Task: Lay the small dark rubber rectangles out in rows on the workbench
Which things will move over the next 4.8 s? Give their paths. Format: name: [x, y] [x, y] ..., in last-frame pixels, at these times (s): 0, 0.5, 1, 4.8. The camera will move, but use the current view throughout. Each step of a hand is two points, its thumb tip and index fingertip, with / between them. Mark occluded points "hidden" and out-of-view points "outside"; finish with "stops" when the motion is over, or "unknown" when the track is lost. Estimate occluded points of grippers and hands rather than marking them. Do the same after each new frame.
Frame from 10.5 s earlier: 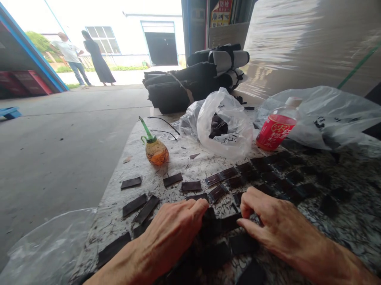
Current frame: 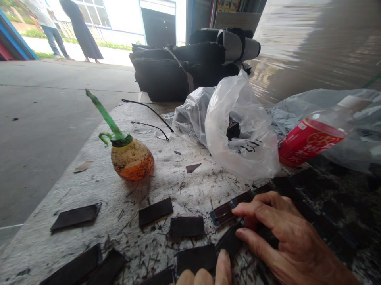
small dark rubber rectangle: [230, 240] [229, 241] [232, 243] [224, 247]
right hand: [246, 226]/[236, 214] [269, 263]/[240, 248] outside/[225, 264] [248, 227]/[225, 216]

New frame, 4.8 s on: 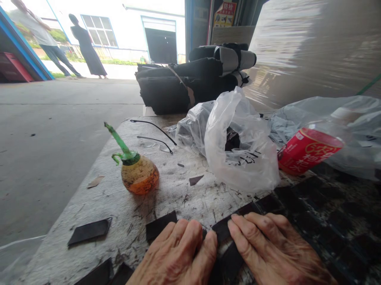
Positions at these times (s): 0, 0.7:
right hand: [252, 241]/[229, 229] [239, 252]/[222, 230]

